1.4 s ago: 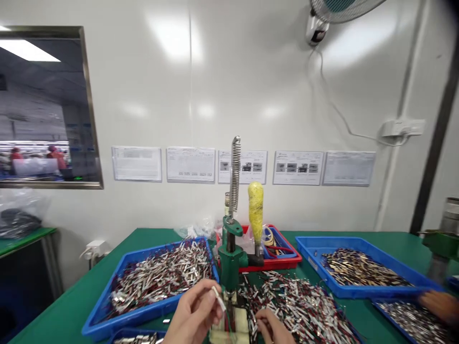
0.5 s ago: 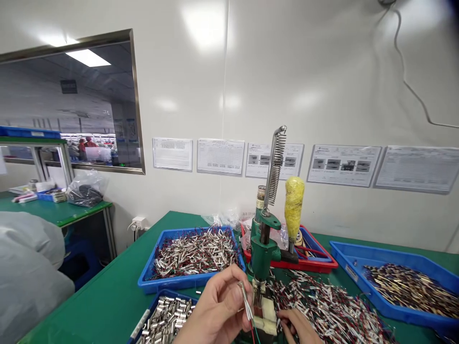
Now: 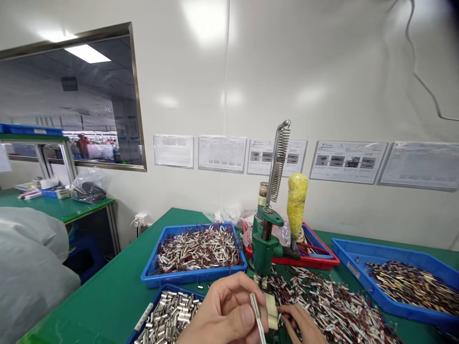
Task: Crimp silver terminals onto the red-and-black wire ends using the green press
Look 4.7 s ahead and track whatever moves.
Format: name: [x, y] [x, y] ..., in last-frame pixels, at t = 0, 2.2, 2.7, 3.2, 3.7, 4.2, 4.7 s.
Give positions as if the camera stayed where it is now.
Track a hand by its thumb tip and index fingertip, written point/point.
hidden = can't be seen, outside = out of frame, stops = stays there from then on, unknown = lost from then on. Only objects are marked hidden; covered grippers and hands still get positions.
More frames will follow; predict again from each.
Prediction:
red-and-black wire with silver terminal: [258, 318] hidden [263, 290] stops
right hand: [282, 316]/[280, 314] [322, 214]/[313, 209] unknown

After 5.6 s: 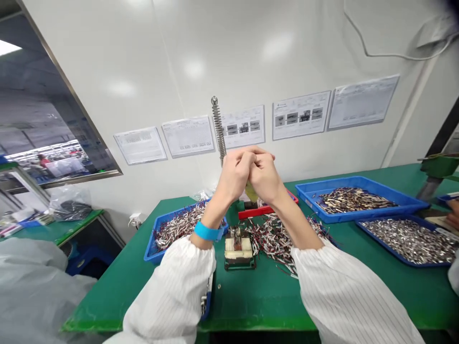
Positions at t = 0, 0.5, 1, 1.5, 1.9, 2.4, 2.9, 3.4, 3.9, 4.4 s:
yellow-wrapped press lever: [252, 189] [251, 183] [250, 177] [250, 172] [246, 164] stops
red-and-black wire with silver terminal: [237, 240] hidden hidden hidden [236, 237] [235, 240] [222, 249] [222, 254] [223, 261] [216, 261]
left hand: [258, 161]/[280, 164] [257, 166]/[277, 170] [254, 162]/[272, 168] [223, 197]/[229, 188] [235, 231]/[233, 226] [236, 233]/[237, 238] [216, 239]/[223, 236] [217, 250]/[222, 239] [217, 262]/[221, 248] [214, 263]/[214, 250]
right hand: [243, 165]/[246, 183] [244, 170]/[248, 188] [243, 168]/[244, 183] [247, 165]/[242, 157] [260, 250]/[259, 248] [261, 251]/[260, 254] [266, 249]/[265, 248] [263, 253]/[260, 250] [262, 253]/[262, 253] [262, 254]/[263, 255]

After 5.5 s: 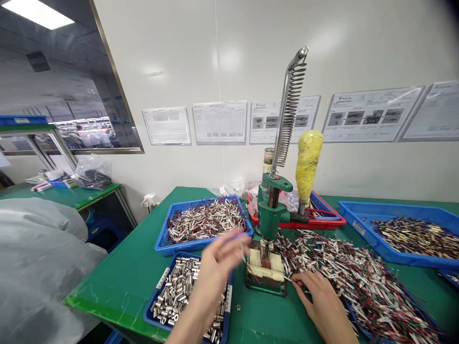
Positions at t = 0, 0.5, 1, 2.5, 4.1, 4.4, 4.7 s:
red-and-black wire with white tip: [290, 278] [298, 274] [291, 272] [268, 253] stops
left hand: [245, 255]/[239, 241] [212, 279]/[220, 274] [218, 287]/[224, 290] [271, 243]/[263, 247] [251, 261]/[244, 242] [265, 247]/[263, 241] [275, 244]/[263, 247]
right hand: [295, 283]/[293, 284] [302, 280]/[300, 277] [297, 278]/[294, 278] [267, 254]/[270, 267] unknown

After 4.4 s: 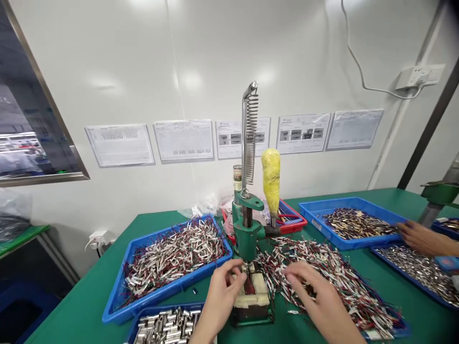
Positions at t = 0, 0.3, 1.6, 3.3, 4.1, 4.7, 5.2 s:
red-and-black wire with white tip: [249, 281] [248, 280] [251, 280] outside hidden hidden hidden
silver terminal sleeve: [247, 269] [247, 269] [250, 268] outside hidden hidden hidden
red-and-black wire with white tip: hidden hidden [276, 296] hidden [279, 298] [280, 297] [253, 276]
left hand: [247, 273]/[244, 265] [256, 266]/[245, 273] [250, 266]/[249, 275] outside/[290, 336] [204, 299]/[209, 295] [193, 331]/[201, 329] [220, 324]/[218, 322]
right hand: [290, 278]/[284, 272] [286, 306]/[288, 310] [276, 300]/[274, 301] unknown

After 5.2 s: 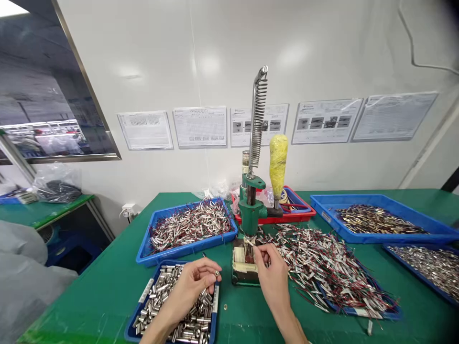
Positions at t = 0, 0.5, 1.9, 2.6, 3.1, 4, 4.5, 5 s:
red-and-black wire with white tip: [252, 246] [249, 247] [248, 253] [251, 255] [247, 287] [237, 314] hidden hidden
silver terminal sleeve: [217, 274] [233, 247] [248, 243] [251, 243] [240, 264] [231, 292] hidden hidden
red-and-black wire with white tip: hidden hidden hidden hidden [271, 290] [261, 301] [265, 299] [282, 281]
left hand: [220, 273]/[219, 274] [235, 249]/[234, 248] [240, 249]/[238, 242] [259, 242]/[254, 250] [237, 254]/[247, 262] [225, 262]/[226, 273] [196, 255]/[201, 256] unknown
right hand: [255, 248]/[257, 259] [249, 252]/[253, 264] [307, 166]/[277, 176] [296, 291]/[303, 293] [274, 293]/[280, 290] [267, 301]/[274, 311] [271, 296]/[274, 307] [286, 285]/[288, 306]

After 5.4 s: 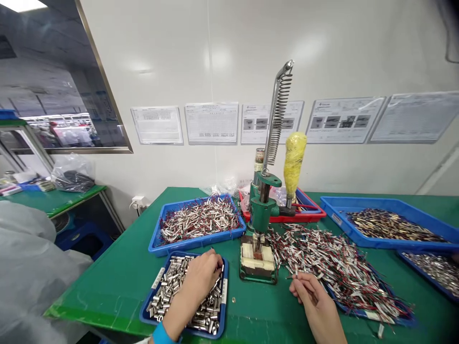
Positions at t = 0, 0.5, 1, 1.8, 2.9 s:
yellow-wrapped press lever: [294, 161] [294, 161] [294, 161] [294, 161] [327, 192]
red-and-black wire with white tip: [293, 278] [272, 269] [261, 247] [261, 246] [259, 251]
silver terminal sleeve: hidden hidden [230, 245] [259, 237] [258, 241]
left hand: [213, 268]/[218, 269] [214, 262]/[218, 262] [233, 244]/[232, 246] [260, 237]/[257, 240] [250, 246]/[248, 234]
right hand: [295, 282]/[293, 283] [276, 269]/[274, 273] [259, 247]/[262, 257] [259, 250]/[261, 258] [328, 164]/[286, 175]

